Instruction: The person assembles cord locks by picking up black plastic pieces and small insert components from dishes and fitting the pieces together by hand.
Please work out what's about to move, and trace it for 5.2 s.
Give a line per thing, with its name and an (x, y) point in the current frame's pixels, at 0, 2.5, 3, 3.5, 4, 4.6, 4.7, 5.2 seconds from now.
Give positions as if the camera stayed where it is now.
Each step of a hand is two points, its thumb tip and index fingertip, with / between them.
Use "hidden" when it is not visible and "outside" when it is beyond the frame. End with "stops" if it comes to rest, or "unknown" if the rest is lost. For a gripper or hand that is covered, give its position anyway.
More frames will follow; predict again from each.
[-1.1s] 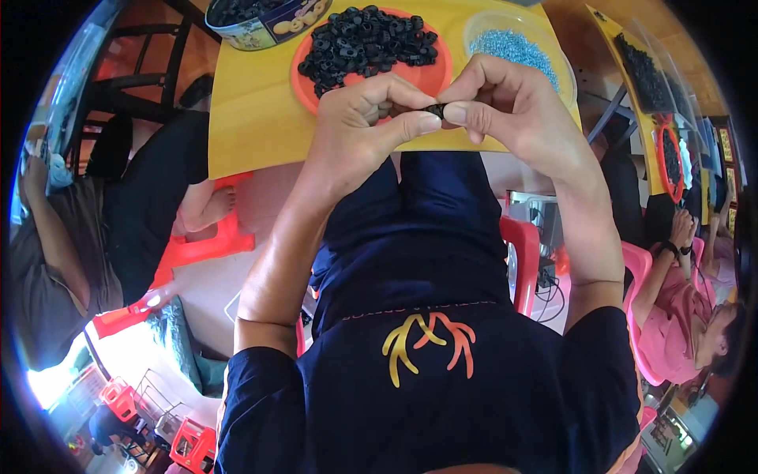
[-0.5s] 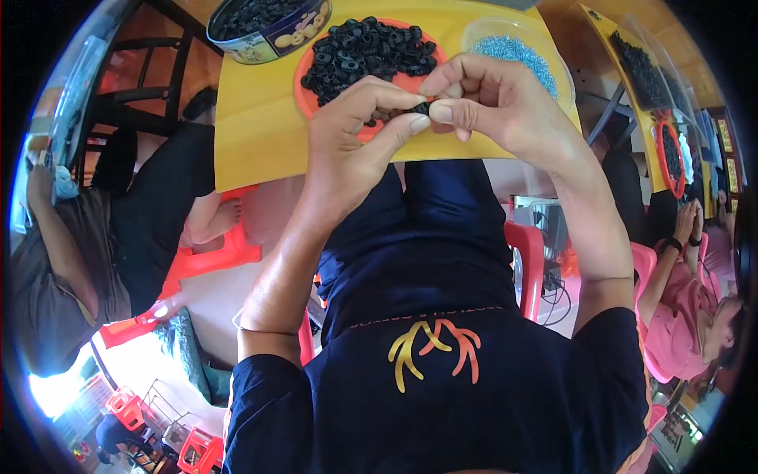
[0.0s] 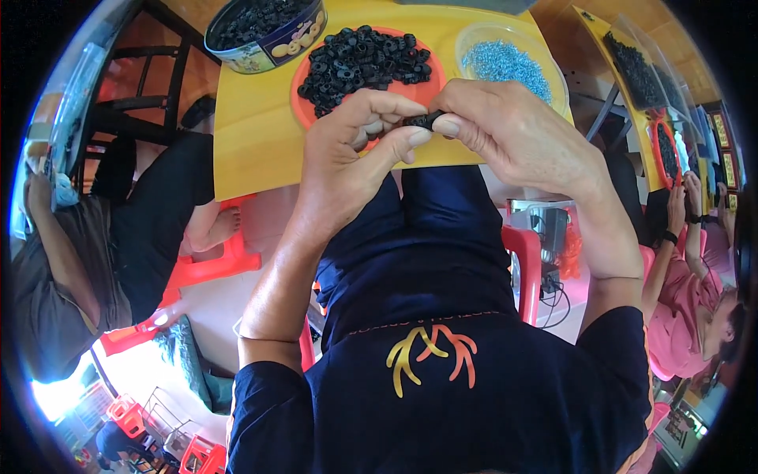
black plastic cord lock: (422, 121) (424, 104) (426, 119) hidden hidden hidden hidden hidden
left hand: (421, 133)/(416, 113) (422, 113)/(423, 104) (423, 125)/(422, 121) (307, 44)/(311, 33) (310, 55)/(310, 47) (345, 78)/(347, 64) (340, 78)/(343, 65) (342, 68)/(350, 55)
right hand: (440, 129)/(453, 118) (440, 92)/(439, 121) (435, 119)/(447, 120) (442, 119)/(441, 103) (448, 176)/(450, 169) (444, 184)/(447, 177) (465, 150)/(467, 144) (497, 95)/(494, 89)

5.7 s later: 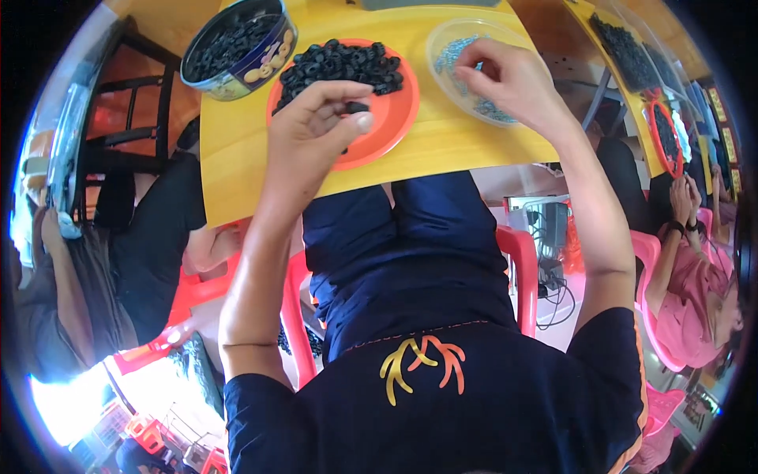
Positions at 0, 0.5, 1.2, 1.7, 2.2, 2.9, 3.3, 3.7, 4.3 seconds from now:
black cord lock body: (356, 108) (388, 110) (376, 103) (383, 116) (363, 175) (325, 169) (331, 142) (362, 124) (381, 116)
small metal spring: hidden (403, 92) (408, 99) (396, 112) hidden hidden hidden hidden hidden
small black cord lock plunger: (349, 128) (349, 128) (349, 128) (349, 128) (349, 128) (351, 126) (353, 124) (373, 121) (398, 111)
left hand: (367, 118)/(364, 91) (392, 122)/(386, 101) (371, 114)/(370, 87) (366, 120)/(372, 102) (354, 182)/(360, 164) (316, 180)/(322, 157) (321, 153)/(327, 133) (360, 137)/(357, 112) (381, 135)/(370, 108)
right hand: (463, 72)/(465, 68) (416, 89)/(404, 74) (420, 98)/(413, 83) (409, 117)/(407, 101) (386, 191)/(371, 170) (362, 126)/(361, 112) (362, 130)/(350, 117) (390, 124)/(377, 100) (413, 120)/(407, 96)

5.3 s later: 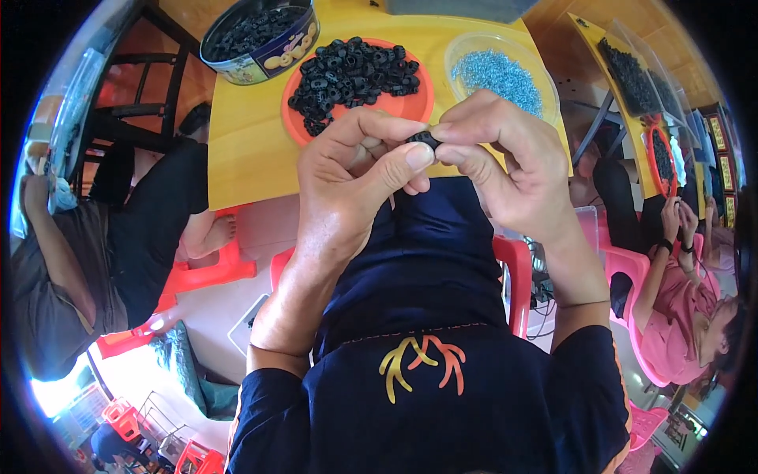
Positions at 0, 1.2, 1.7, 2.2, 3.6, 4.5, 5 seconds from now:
black cord lock body: (422, 140) (436, 161) (428, 141) (418, 141) hidden hidden hidden
left hand: (422, 154)/(415, 133) (434, 171)/(433, 153) (425, 149)/(423, 134) (416, 146)/(413, 128) (230, 28)/(224, 18) (319, 105)/(323, 94) (327, 90)/(331, 76)
right hand: (447, 152)/(450, 140) (453, 175)/(465, 165) (440, 152)/(454, 146) (459, 122)/(442, 132) (422, 198)/(422, 182) (445, 182)/(445, 174) (488, 99)/(490, 94)

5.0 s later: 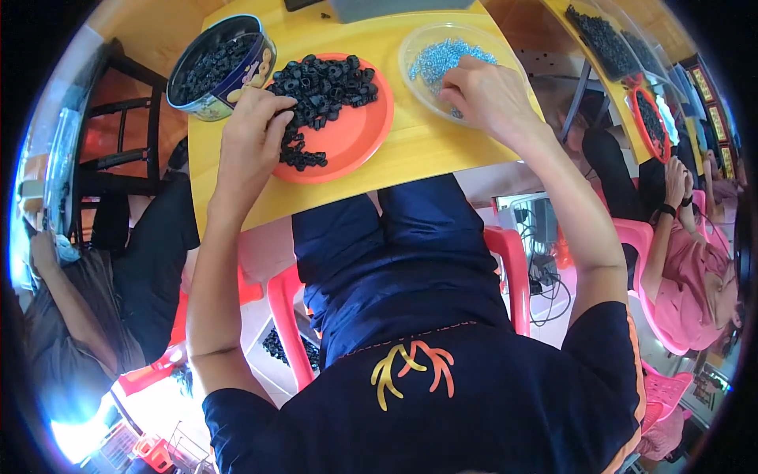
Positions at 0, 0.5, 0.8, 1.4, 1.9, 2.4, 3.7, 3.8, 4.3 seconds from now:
black cord lock body: hidden (330, 135) (352, 139) (368, 132) (372, 120) (376, 124) (311, 206) (306, 201) (299, 192)
small metal spring: hidden hidden (447, 72) (434, 68) (395, 114) (392, 129) hidden hidden hidden
left hand: (286, 115)/(288, 101) (330, 140)/(330, 123) (349, 142)/(351, 123) (364, 136)/(367, 115) (355, 120)/(365, 99) (365, 129)/(366, 109) (304, 213)/(311, 196) (299, 207)/(306, 190) (290, 201)/(296, 181)
right hand: (451, 91)/(453, 86) (445, 91)/(447, 84) (451, 76)/(450, 71) (444, 76)/(438, 71) (412, 122)/(405, 113) (405, 137)/(413, 132) (336, 136)/(333, 127) (347, 132)/(345, 122) (351, 133)/(340, 123)

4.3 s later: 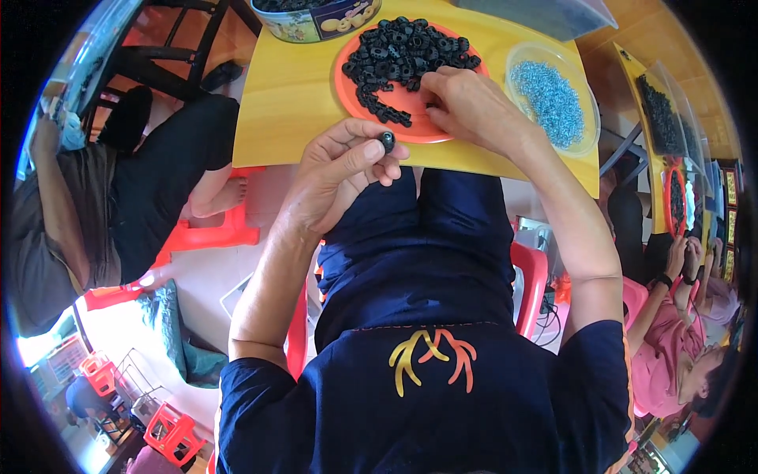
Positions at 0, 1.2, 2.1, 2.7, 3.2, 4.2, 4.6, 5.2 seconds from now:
black cord lock body: (385, 141) (442, 107) (453, 156) (440, 108) (447, 136) hidden hidden hidden
left hand: (373, 146)/(384, 129) (439, 113)/(439, 99) (448, 160)/(447, 151) (435, 116)/(434, 101) (437, 141)/(440, 129) outside (365, 65)/(366, 50) (383, 99)/(388, 85)
right hand: (438, 108)/(429, 94) (469, 113)/(465, 94) (469, 157)/(482, 156) (466, 119)/(463, 107) (453, 143)/(479, 143) (464, 104)/(462, 96) (448, 93)/(442, 86) (435, 99)/(438, 88)

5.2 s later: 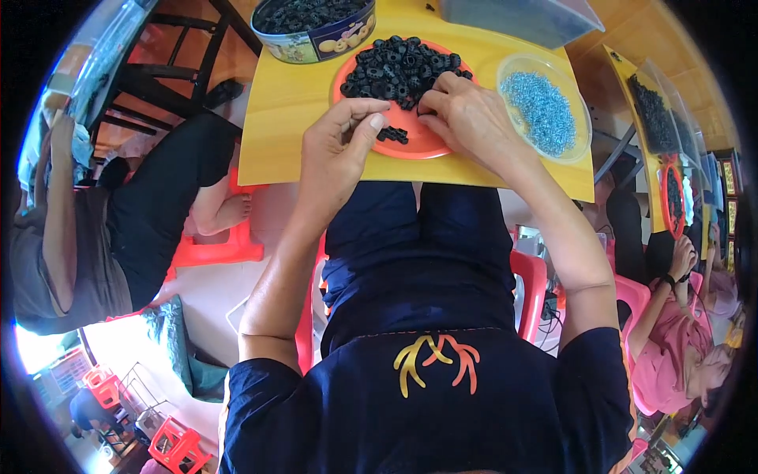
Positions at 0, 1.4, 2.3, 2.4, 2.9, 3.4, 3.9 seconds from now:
black cord lock body: hidden (431, 125) (422, 137) (423, 138) (451, 141) (494, 122) (526, 83)
small metal spring: hidden hidden hidden hidden (534, 89) (534, 88) (552, 83)
left hand: (381, 119)/(385, 105) (428, 138)/(426, 125) (416, 146)/(417, 132) (417, 146)/(418, 133) (445, 149)/(449, 135) (492, 127)/(492, 118) (527, 84)/(534, 77)
right hand: (430, 116)/(433, 105) (482, 113)/(469, 98) (520, 109)/(518, 100) (531, 104)/(524, 95) (538, 90)/(539, 99) (542, 89)/(536, 98) (563, 87)/(552, 89)

